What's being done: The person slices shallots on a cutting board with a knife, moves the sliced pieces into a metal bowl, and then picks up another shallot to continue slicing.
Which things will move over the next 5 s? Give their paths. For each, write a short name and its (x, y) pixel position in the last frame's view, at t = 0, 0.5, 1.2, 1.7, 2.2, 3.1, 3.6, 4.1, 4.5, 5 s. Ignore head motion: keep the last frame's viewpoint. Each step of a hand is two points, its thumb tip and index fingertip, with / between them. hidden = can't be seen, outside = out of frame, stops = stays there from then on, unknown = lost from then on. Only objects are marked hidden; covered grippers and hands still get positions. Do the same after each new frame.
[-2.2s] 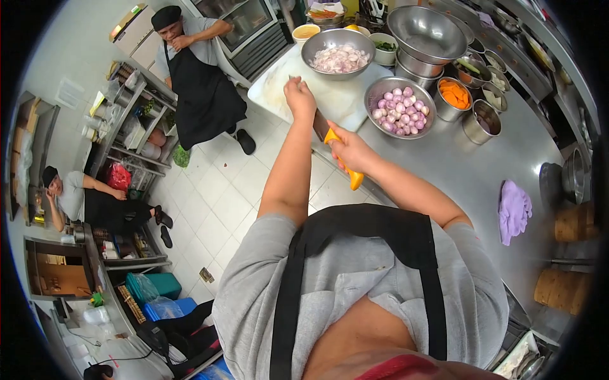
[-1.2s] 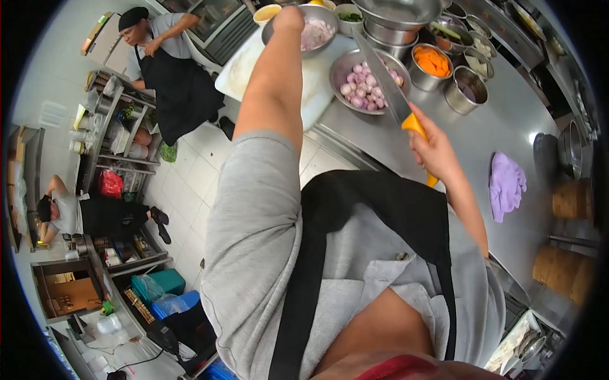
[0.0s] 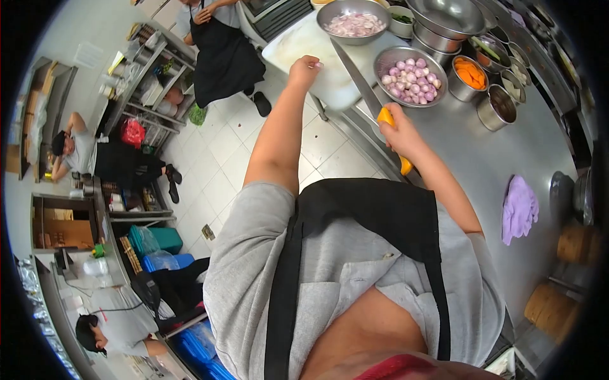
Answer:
yellow-handled knife: (376, 107) (362, 102) (359, 100) (356, 99) (352, 96) stops
right hand: (382, 122)/(382, 107) (369, 115)/(366, 95) (377, 127)/(368, 103) (374, 124)/(365, 99) (368, 119)/(359, 96) (363, 114)/(355, 90) (364, 113)/(354, 89) (363, 114)/(351, 90) (367, 122)/(357, 96) (364, 117)/(352, 92)

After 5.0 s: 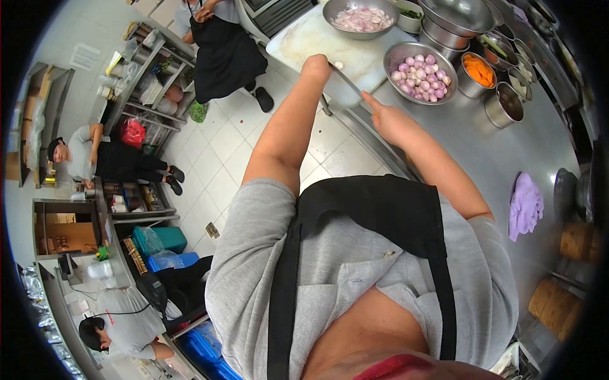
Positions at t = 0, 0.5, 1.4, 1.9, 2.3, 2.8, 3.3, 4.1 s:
yellow-handled knife: (362, 94) (361, 94) (380, 104) (374, 100) stops
right hand: (376, 115)/(363, 88) (375, 115)/(365, 88) (389, 119)/(385, 95) (385, 120)/(379, 96) (388, 121)/(378, 96) (383, 115)/(374, 90) (387, 121)/(378, 96) (388, 119)/(379, 94)

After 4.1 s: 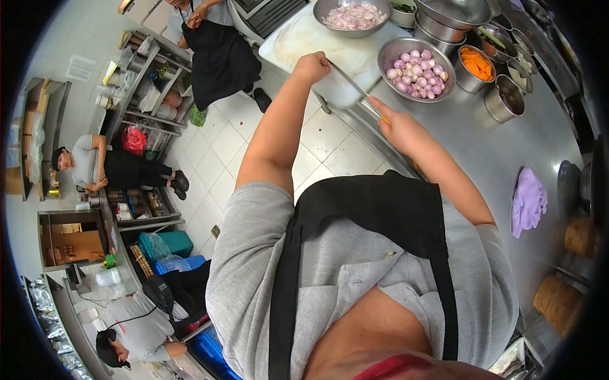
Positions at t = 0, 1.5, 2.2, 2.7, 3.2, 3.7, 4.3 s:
yellow-handled knife: (368, 99) (371, 103) (376, 110) (375, 110) (374, 108) stops

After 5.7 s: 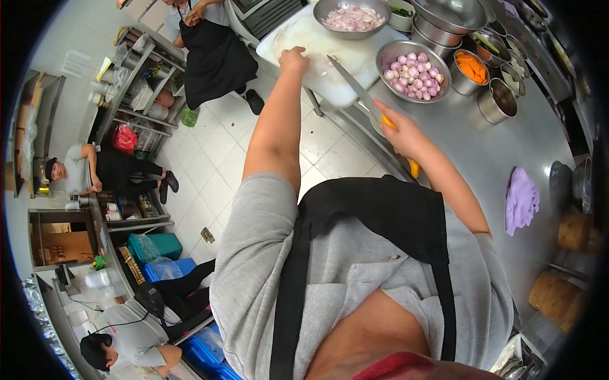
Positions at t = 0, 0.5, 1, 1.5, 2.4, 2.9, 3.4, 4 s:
yellow-handled knife: (373, 107) (376, 114) (365, 116) (374, 105) (359, 111) (365, 124) (385, 108) (361, 104)
peeled shallot: (324, 65) (332, 59) (336, 53) (332, 73) (326, 74) (331, 71) (324, 64) (312, 60)
left hand: (310, 58)/(307, 51) (330, 55)/(327, 50) (340, 47)/(336, 44) (329, 69)/(320, 67) (333, 73)/(311, 77) (325, 71)/(310, 70) (294, 46)/(295, 45) (315, 59)/(310, 51)
right hand: (383, 121)/(375, 97) (388, 128)/(378, 103) (377, 124)/(367, 105) (381, 115)/(377, 96) (370, 112)/(365, 99) (377, 129)/(369, 114) (397, 119)/(392, 103) (367, 113)/(367, 96)

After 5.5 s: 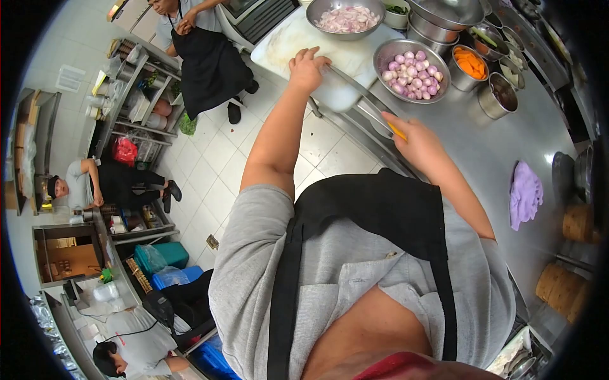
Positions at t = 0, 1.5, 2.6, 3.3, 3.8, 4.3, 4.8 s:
yellow-handled knife: (377, 112) (342, 84) (460, 110) (396, 111) (384, 115) (387, 117) (379, 104)
peeled shallot: (324, 66) (325, 43) hidden hidden hidden hidden hidden
left hand: (316, 67)/(329, 59) (320, 29)/(314, 22) (392, 50)/(396, 46) (332, 69)/(329, 63) stops
right hand: (399, 134)/(387, 111) (349, 93)/(345, 72) (468, 131)/(466, 105) (408, 134)/(403, 103) (398, 137)/(390, 113) (405, 146)/(395, 121) (394, 127)/(384, 102)

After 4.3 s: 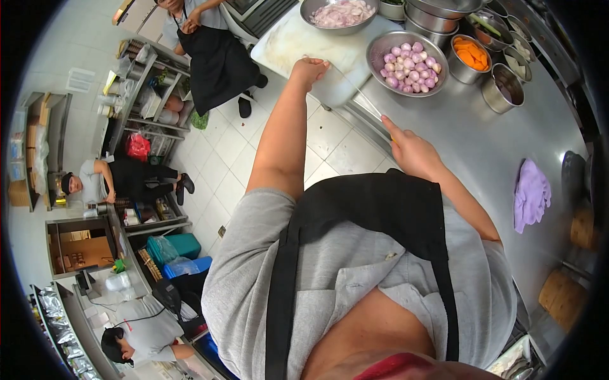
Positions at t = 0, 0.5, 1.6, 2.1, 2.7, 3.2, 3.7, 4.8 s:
yellow-handled knife: (378, 112) (369, 99) (370, 103) (366, 98) (370, 101) (363, 97) stops
right hand: (396, 142)/(386, 116) (385, 122)/(375, 97) (389, 128)/(378, 101) (384, 122)/(373, 96) (389, 129)/(376, 102) (381, 116)/(368, 91) stops

